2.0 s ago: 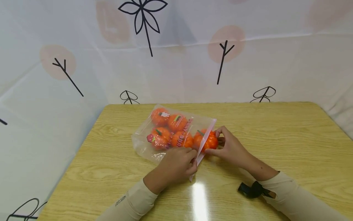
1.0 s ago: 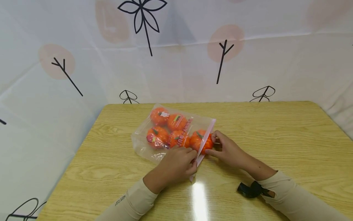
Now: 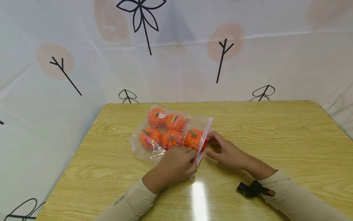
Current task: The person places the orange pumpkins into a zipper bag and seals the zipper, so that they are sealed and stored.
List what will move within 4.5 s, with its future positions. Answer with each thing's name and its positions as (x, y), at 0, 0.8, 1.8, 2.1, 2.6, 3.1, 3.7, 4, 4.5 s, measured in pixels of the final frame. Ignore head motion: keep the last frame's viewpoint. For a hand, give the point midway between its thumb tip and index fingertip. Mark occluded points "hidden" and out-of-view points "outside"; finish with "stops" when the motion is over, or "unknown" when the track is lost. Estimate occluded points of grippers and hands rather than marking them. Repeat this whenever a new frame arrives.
small orange pumpkin: (195, 140) (193, 139) (190, 135) (190, 135) stops

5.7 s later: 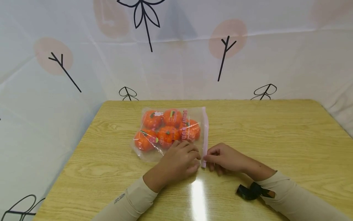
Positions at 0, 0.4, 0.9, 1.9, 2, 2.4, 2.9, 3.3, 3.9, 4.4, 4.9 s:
clear zipper bag with pink strip: (172, 134) (171, 134) (171, 133) (171, 134) (171, 134) (172, 135) (173, 136) (176, 137) (181, 139) stops
small orange pumpkin: (190, 130) (189, 131) (189, 131) (189, 131) (189, 131) (190, 132) (191, 132) (194, 132) (200, 133) (202, 133) (203, 134)
left hand: (204, 162) (205, 161) (206, 159) (207, 161) (207, 162) (208, 165) (209, 167) (209, 170) (210, 175) (212, 177) (210, 180)
right hand: (210, 163) (213, 159) (211, 160) (212, 159) (212, 158) (211, 155) (213, 153) (216, 149) (220, 142) (221, 139) (221, 137)

